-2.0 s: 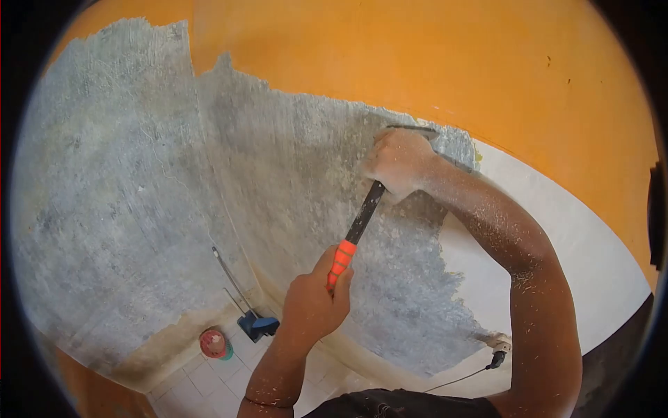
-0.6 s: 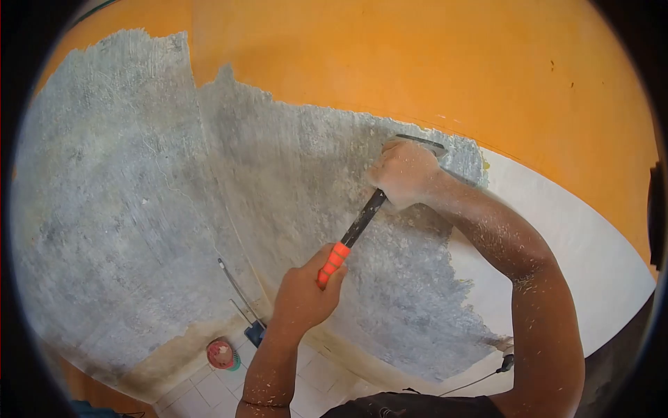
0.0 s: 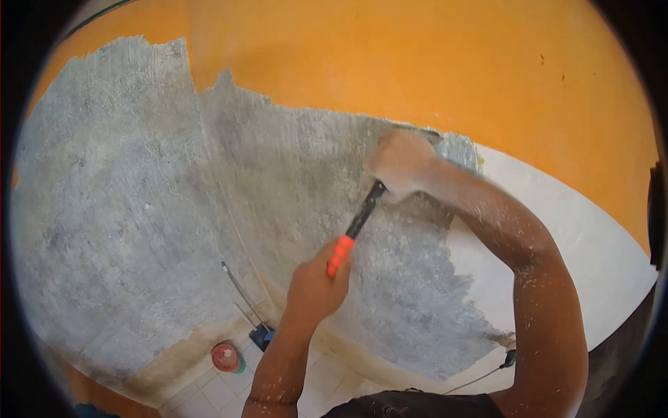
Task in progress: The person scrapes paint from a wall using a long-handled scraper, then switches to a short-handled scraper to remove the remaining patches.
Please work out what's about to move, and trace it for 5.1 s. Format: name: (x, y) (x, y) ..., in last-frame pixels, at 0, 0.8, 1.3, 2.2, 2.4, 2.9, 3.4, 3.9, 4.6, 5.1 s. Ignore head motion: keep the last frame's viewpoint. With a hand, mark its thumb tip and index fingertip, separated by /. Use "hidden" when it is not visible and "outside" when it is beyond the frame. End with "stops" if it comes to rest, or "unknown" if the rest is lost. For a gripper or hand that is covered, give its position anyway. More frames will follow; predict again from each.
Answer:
long scraper with black and orange handle: (368, 205) (390, 221) (401, 225) (414, 299) (425, 314) (430, 360) (437, 345) (431, 352) (433, 350) (441, 334)
left hand: (349, 265)/(340, 243) (364, 273)/(356, 251) (378, 287)/(367, 265) (385, 344)/(377, 337) (405, 363)/(399, 354) (402, 393)/(398, 388) (416, 372)/(407, 377) (411, 378)/(403, 385) (415, 378)/(406, 386) (420, 362)/(415, 368)
right hand: (395, 196)/(390, 182) (414, 198)/(410, 183) (426, 204)/(421, 191) (425, 297)/(417, 293) (443, 329)/(451, 312) (456, 331)/(442, 335) (465, 307)/(455, 327) (454, 314)/(449, 334) (456, 311)/(452, 329) (466, 297)/(463, 319)

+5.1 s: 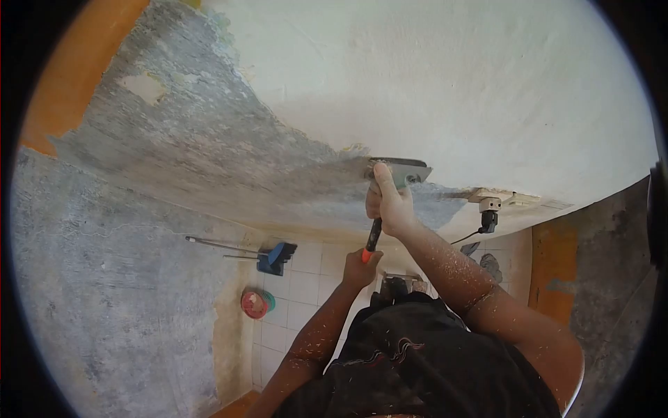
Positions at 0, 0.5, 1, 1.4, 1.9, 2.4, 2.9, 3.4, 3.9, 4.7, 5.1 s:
long scraper with black and orange handle: (378, 219) (380, 231) (382, 231) (375, 228) (377, 231) (379, 227) (372, 224) (392, 266) (398, 233) (360, 236) (341, 228)
left hand: (377, 252)/(376, 259) (381, 266)/(375, 276) (384, 264)/(377, 275) (379, 262)/(373, 275) (381, 266)/(374, 274) (384, 261)/(376, 272) (376, 258)/(366, 273) (382, 299)/(373, 305) (396, 263)/(386, 276) (358, 281)/(358, 292) (335, 286)/(349, 294)
right hand: (378, 170)/(389, 200) (382, 177)/(388, 205) (379, 174)/(385, 196) (372, 176)/(381, 200) (377, 179)/(385, 207) (374, 170)/(385, 201) (370, 166)/(383, 197) (390, 241)/(394, 249) (388, 201)/(399, 206) (348, 201)/(356, 212) (327, 198)/(338, 214)

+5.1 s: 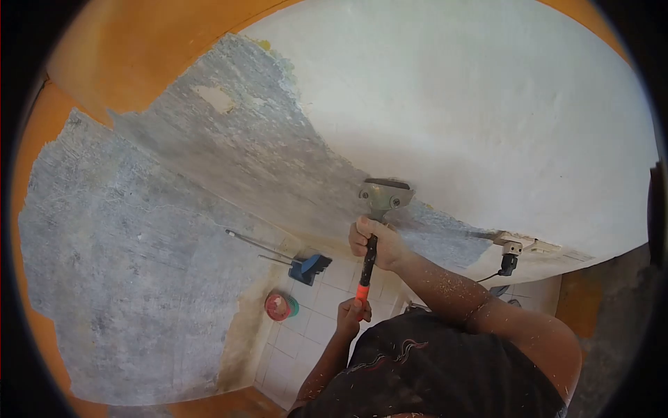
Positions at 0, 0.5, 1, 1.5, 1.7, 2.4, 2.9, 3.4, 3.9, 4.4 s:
long scraper with black and orange handle: (372, 249) (319, 250) (269, 249) (232, 216) (236, 200) (236, 196) (234, 196) (218, 189) (227, 201) (215, 193)
left hand: (357, 300)/(368, 310) (320, 303)/(334, 303) (281, 293)/(295, 292) (248, 269)/(260, 268) (249, 256)/(256, 255) (248, 253)/(254, 253) (244, 251)/(250, 253) (230, 248)/(236, 255) (237, 262)/(245, 270) (230, 254)/(236, 261)
right hand: (363, 220)/(371, 235) (296, 225)/(310, 237) (260, 250)/(249, 240) (221, 198)/(223, 194) (234, 182)/(231, 177) (238, 171)/(232, 165) (240, 172)/(234, 167) (224, 165)/(220, 160) (236, 171)/(229, 166) (222, 165)/(216, 161)

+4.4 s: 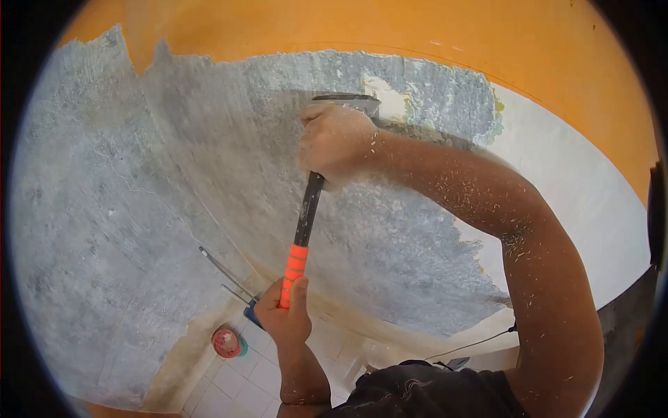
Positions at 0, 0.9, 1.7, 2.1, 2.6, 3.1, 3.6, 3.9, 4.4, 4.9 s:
long scraper with black and orange handle: (310, 203) (318, 222) (312, 207) (315, 207) (325, 223) (322, 206) (334, 214) (425, 208) (466, 202) (472, 196)
left hand: (300, 283)/(301, 293) (312, 297)/(307, 296) (307, 281)/(303, 278) (313, 286)/(308, 284) (326, 295)/(319, 290) (323, 280)/(318, 278) (340, 291)/(342, 296) (422, 300)/(423, 301) (509, 319)/(499, 305) (521, 312)/(512, 299)
right hand: (333, 175)/(329, 167) (332, 194)/(331, 188) (321, 177)/(319, 173) (327, 181)/(326, 176) (337, 196)/(337, 191) (330, 184)/(331, 179) (339, 183)/(334, 177) (421, 178)/(407, 173) (432, 172)/(444, 163) (437, 162)/(442, 156)

